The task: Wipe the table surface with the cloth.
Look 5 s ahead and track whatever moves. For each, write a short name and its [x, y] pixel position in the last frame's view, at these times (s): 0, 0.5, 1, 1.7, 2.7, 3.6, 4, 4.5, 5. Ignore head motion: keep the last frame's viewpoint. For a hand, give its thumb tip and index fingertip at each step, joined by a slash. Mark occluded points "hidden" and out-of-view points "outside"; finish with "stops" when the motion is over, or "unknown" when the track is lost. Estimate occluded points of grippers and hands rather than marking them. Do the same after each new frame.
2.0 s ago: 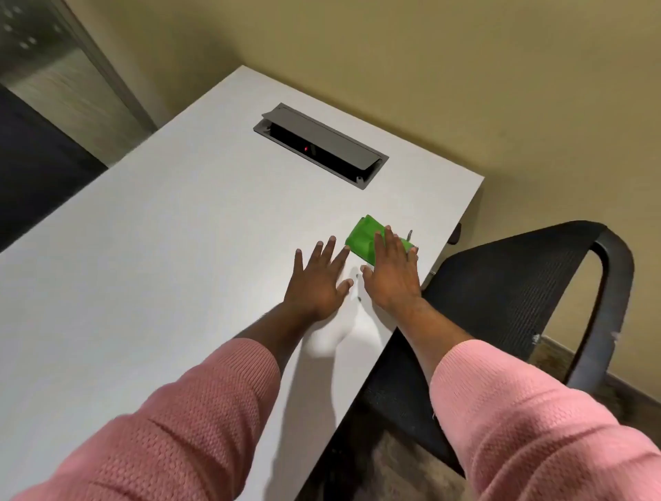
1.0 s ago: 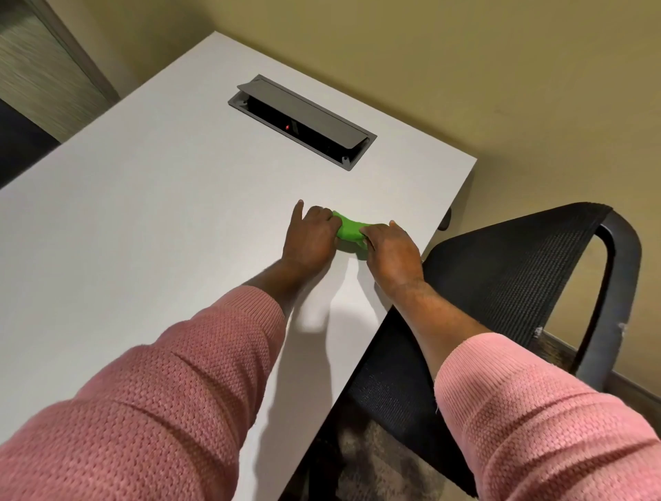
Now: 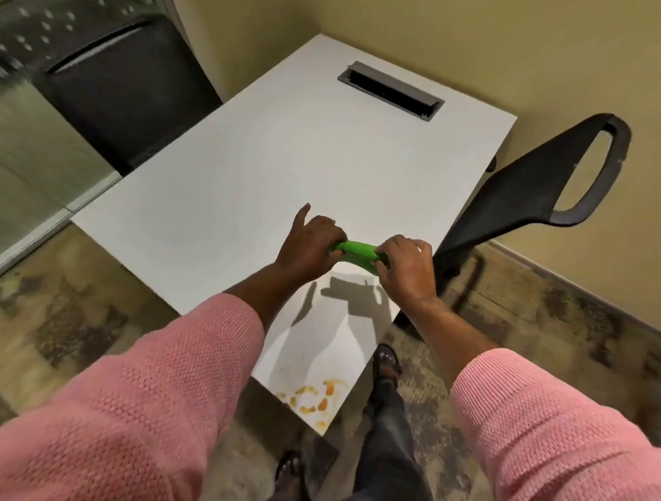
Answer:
green cleaning cloth: [359, 255] [318, 319] [323, 355] [330, 373] [298, 378] [282, 378] [304, 407] [301, 397] [336, 379]
left hand: [340, 255]/[340, 246] [293, 333]/[294, 321] [284, 348]/[275, 320] [277, 340]/[266, 310] [271, 336]/[268, 307] stops
right hand: [378, 266]/[380, 257] [341, 336]/[336, 327] [332, 371]/[328, 351] [316, 384]/[316, 356] [282, 386]/[282, 357] [262, 396]/[266, 364] [298, 433]/[289, 401] [291, 419]/[282, 387] [326, 395]/[321, 367]

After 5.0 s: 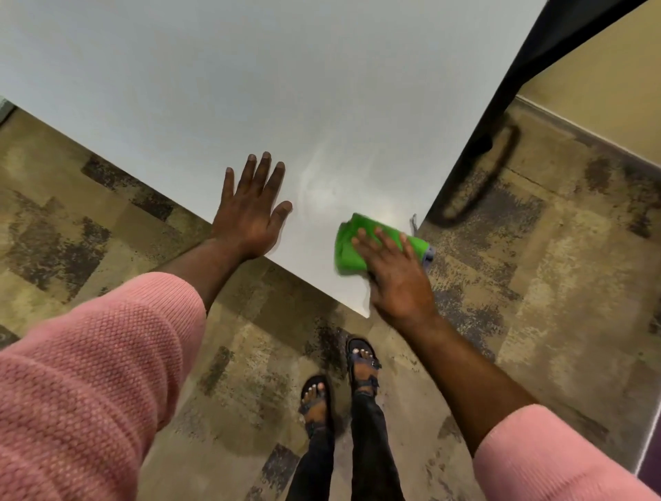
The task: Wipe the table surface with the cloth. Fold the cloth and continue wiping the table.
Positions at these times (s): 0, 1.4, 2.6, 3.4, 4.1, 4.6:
green cleaning cloth: [381, 249] [369, 315] [371, 336] [361, 278] [339, 258] [333, 270]
left hand: [284, 200]/[274, 163] [287, 202]/[279, 164] [330, 253]/[328, 236] [348, 278]/[337, 270] [268, 216]/[244, 184] [258, 217]/[241, 183]
right hand: [368, 271]/[359, 236] [359, 344]/[344, 308] [396, 323]/[386, 309] [372, 248]/[384, 225] [303, 286]/[310, 238] [313, 300]/[308, 251]

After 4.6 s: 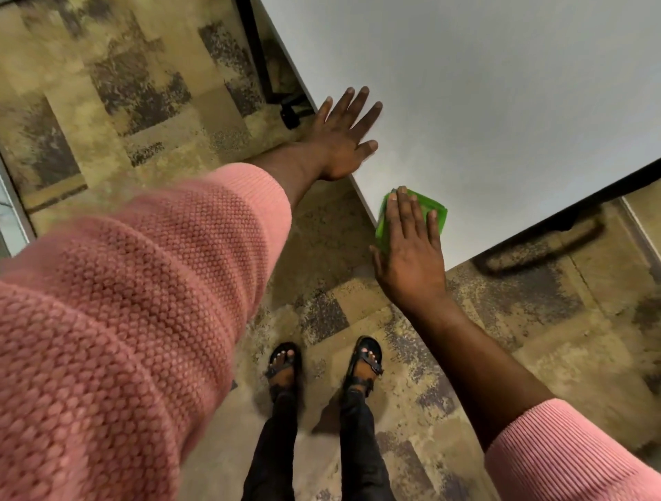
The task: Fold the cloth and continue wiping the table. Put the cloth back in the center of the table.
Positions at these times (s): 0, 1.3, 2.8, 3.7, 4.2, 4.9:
green cleaning cloth: [410, 227] [426, 266] [403, 202] [394, 227] [455, 205] outside
left hand: [372, 141]/[375, 101] [374, 144]/[377, 103] [374, 144]/[376, 104] [381, 208]/[366, 216] [427, 203]/[413, 188] outside
right hand: [374, 244]/[399, 196] [399, 291]/[416, 241] [367, 192]/[388, 155] [433, 212]/[438, 199] [518, 186]/[521, 183] outside

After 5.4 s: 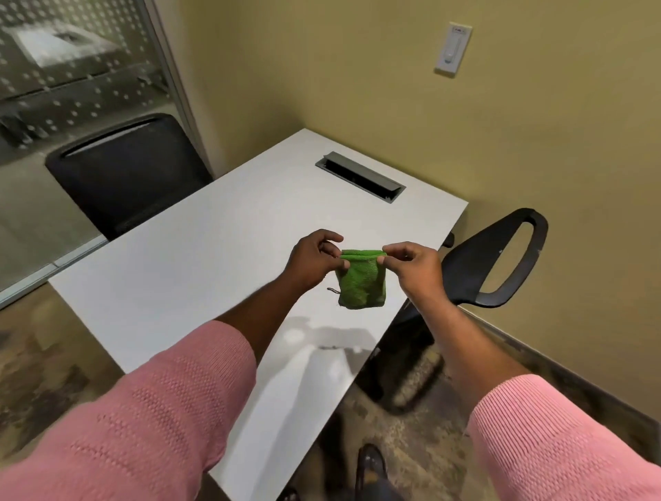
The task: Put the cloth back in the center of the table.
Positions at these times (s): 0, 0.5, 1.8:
green cleaning cloth: [362, 279] [399, 236] [413, 227]
left hand: [344, 269]/[340, 246] [389, 226]/[386, 212] [400, 232]/[400, 216]
right hand: [378, 262]/[383, 254] [414, 226]/[418, 220] [405, 234]/[417, 221]

